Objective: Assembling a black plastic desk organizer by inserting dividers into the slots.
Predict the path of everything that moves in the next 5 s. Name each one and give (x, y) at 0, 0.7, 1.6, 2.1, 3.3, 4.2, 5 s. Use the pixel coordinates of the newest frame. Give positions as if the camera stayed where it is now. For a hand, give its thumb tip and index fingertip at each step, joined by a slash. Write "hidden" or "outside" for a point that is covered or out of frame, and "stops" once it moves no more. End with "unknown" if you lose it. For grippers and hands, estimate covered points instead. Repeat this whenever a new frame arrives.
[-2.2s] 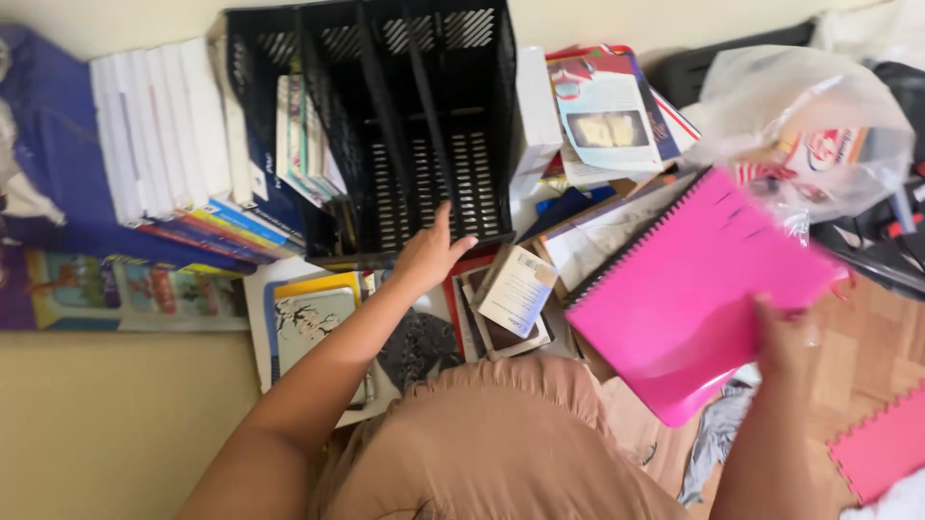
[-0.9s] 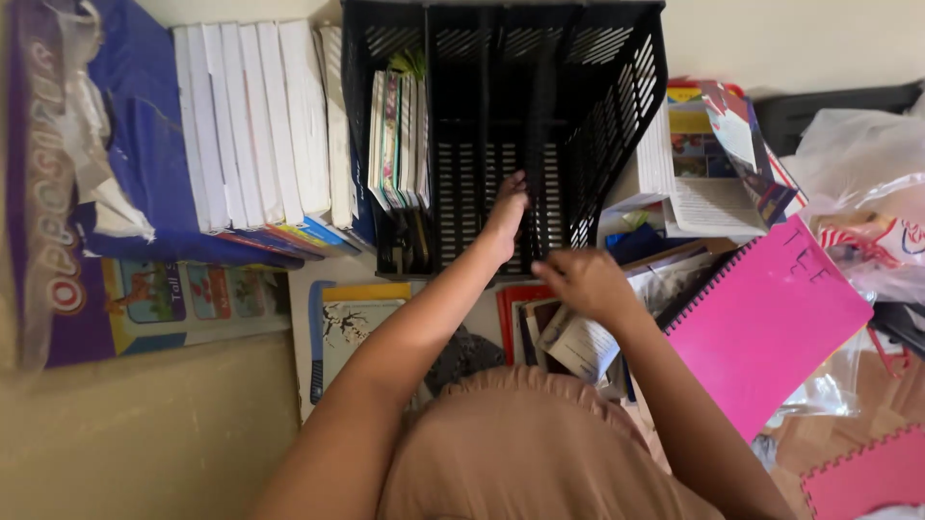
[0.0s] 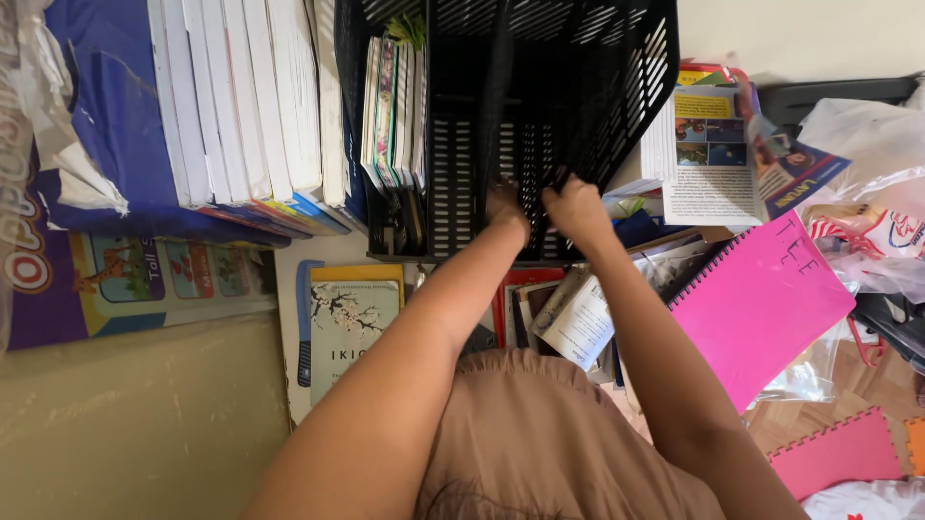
black slotted plastic divider: (596, 108) (536, 116) (542, 131) (545, 124) (561, 125) (603, 113) (598, 113)
left hand: (513, 220)/(511, 181) (496, 239)/(518, 188) (534, 216)/(515, 224) (541, 217)/(521, 233) (539, 233)/(525, 246) outside outside
right hand: (546, 187)/(555, 188) (539, 261)/(537, 226) (561, 267)/(555, 259) (557, 274)/(559, 261) (557, 234)/(572, 225) (597, 94)/(610, 82) (587, 64)/(614, 30)

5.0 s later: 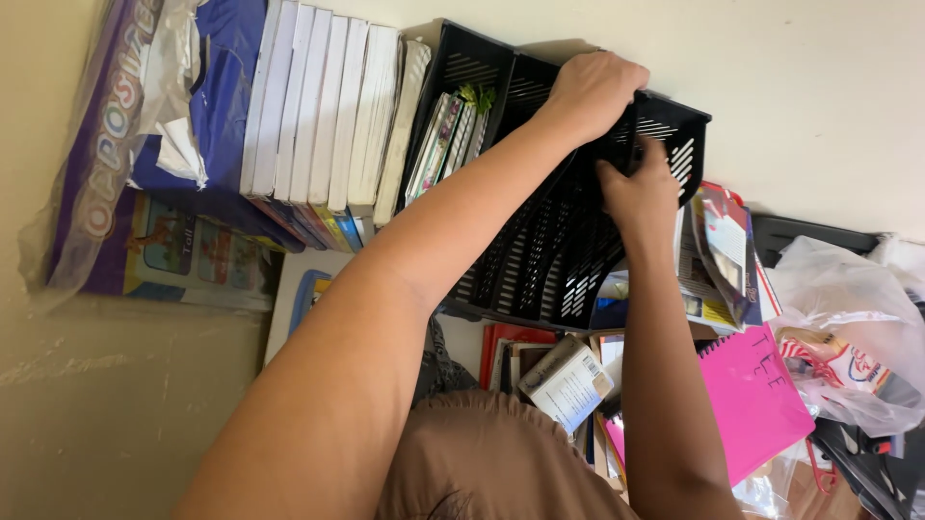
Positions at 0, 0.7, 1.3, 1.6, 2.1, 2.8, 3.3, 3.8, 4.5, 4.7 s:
black slotted plastic divider: (610, 202) (626, 218) (615, 200) (610, 197) (613, 199) (613, 198) (610, 198) (613, 197) (633, 206) (624, 190)
right hand: (612, 161)/(640, 141) (652, 206)/(665, 189) (633, 171)/(647, 152) (629, 160)/(643, 141) (630, 160)/(642, 143) (629, 161)/(643, 144) (630, 157)/(641, 145) (629, 157)/(641, 142) (656, 188)/(686, 173) (603, 204)/(651, 184)

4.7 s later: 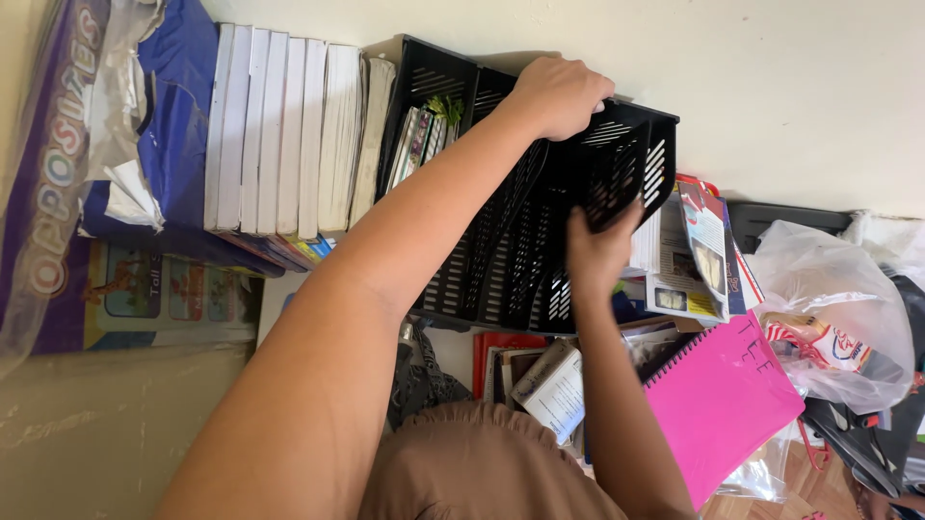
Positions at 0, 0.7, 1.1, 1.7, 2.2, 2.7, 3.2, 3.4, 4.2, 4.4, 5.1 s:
black slotted plastic divider: (598, 195) (618, 205) (604, 204) (593, 205) (596, 208) (623, 211) (621, 207) (628, 206) (724, 210) (729, 213) (773, 211)
left hand: (587, 104)/(596, 106) (587, 103)/(595, 107) (579, 104)/(595, 107) (589, 115)/(590, 117) (640, 147)/(591, 124) (619, 112)/(587, 117) (540, 272)/(535, 252) (527, 276)/(525, 248) (490, 302)/(523, 252) (490, 299)/(522, 248) (483, 298)/(519, 257)
right hand: (578, 211)/(624, 188) (586, 236)/(599, 223) (580, 238)/(593, 219) (574, 239)/(584, 221) (574, 238)/(585, 224) (577, 245)/(583, 244) (568, 243)/(581, 239) (570, 250)/(584, 253) (628, 243)/(631, 246) (649, 252)/(654, 255) (669, 247)/(674, 243)

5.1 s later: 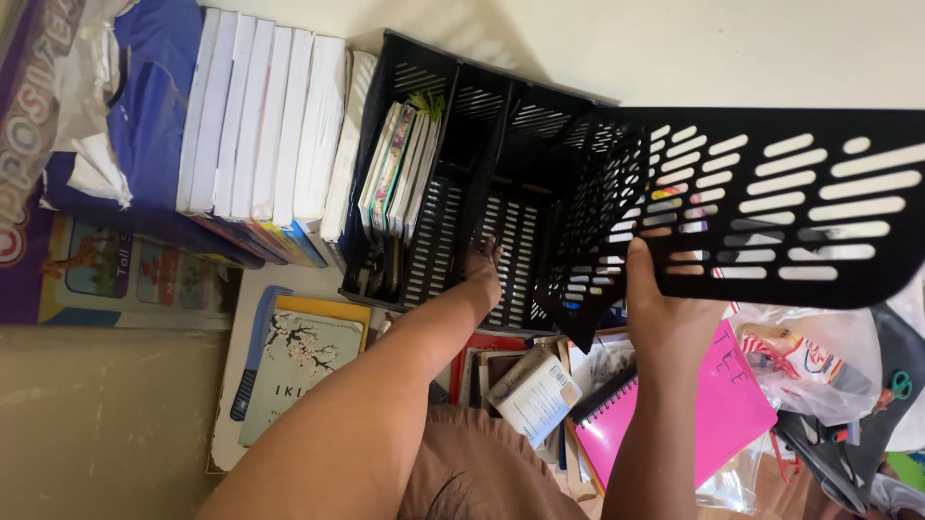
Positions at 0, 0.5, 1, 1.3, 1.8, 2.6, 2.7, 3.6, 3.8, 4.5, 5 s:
black slotted plastic divider: (737, 209) (716, 199) (645, 164) (665, 168) (683, 165) (670, 159) (663, 158) (656, 137) (667, 151) (659, 169) (668, 171)
left hand: (462, 298)/(501, 259) (462, 294)/(500, 266) (485, 294)/(502, 258) (477, 295)/(504, 255) (469, 297)/(501, 267) (470, 296)/(501, 267) (468, 296)/(500, 268) (467, 295)/(504, 263) (472, 295)/(506, 257) (488, 297)/(509, 256) (569, 152)/(569, 153)
right hand: (636, 244)/(641, 240) (628, 241)/(635, 235) (590, 216)/(598, 216) (601, 221)/(605, 219) (618, 222)/(624, 219) (602, 210)/(606, 212) (606, 206)/(614, 208) (606, 182)/(616, 183) (629, 181)/(702, 151) (719, 74)/(765, 24) (745, 82)/(799, 45)

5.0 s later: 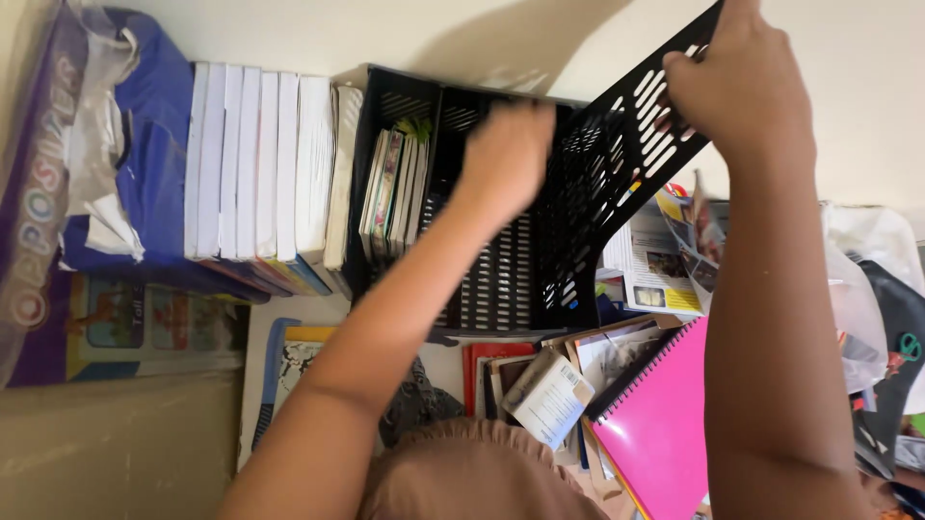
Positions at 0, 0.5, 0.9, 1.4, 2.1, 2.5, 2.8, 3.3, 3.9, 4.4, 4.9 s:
black slotted plastic divider: (629, 152) (623, 178) (620, 161) (615, 171) (596, 193) (598, 201) (595, 215) (586, 216) (565, 233) stops
left hand: (537, 149)/(539, 149) (611, 100)/(626, 93) (606, 97)/(617, 96) (598, 116)/(606, 111) (586, 141)/(596, 125) (567, 135)/(592, 124) (560, 131)/(588, 124) (558, 132)/(590, 124) stops
right hand: (680, 62)/(721, 23) (666, 47)/(705, 24) outside outside/(613, 33) (619, 83)/(668, 40) (655, 74)/(701, 40) (653, 46)/(693, 5) (620, 111)/(673, 60) (585, 155)/(597, 160) (588, 155)/(601, 156) (578, 158)/(591, 161)

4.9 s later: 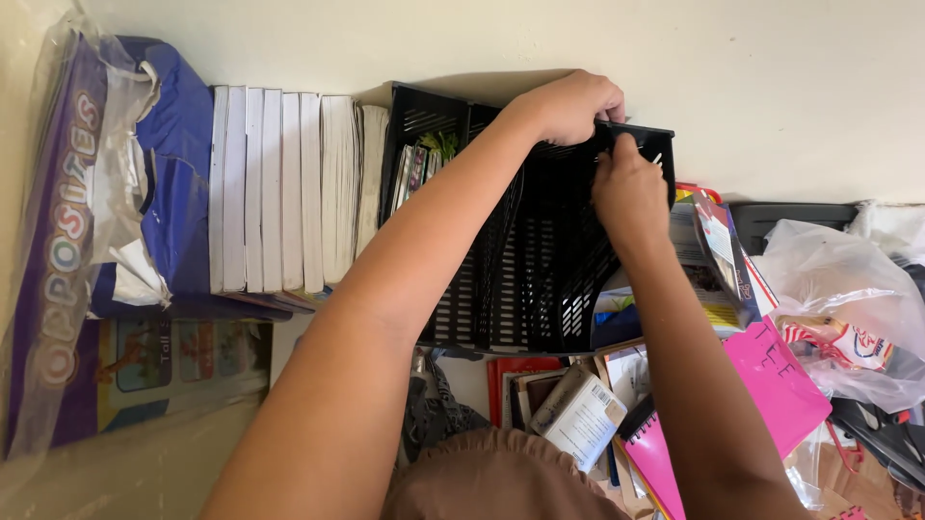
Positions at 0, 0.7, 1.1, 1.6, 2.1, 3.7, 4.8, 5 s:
black slotted plastic divider: (584, 234) (583, 240) (577, 240) (575, 245) (570, 256) (677, 234) (619, 244) (614, 239)
left hand: (574, 127)/(616, 120) (577, 129)/(616, 124) (576, 129)/(617, 124) (581, 126)/(617, 123) (605, 136)/(624, 118) unknown
right hand: (603, 156)/(618, 159) (615, 157)/(630, 165) (600, 155)/(615, 162) (605, 146)/(614, 151) (579, 222)/(628, 198) (657, 245)/(667, 242) (557, 324)/(571, 315) (564, 322)/(577, 303)

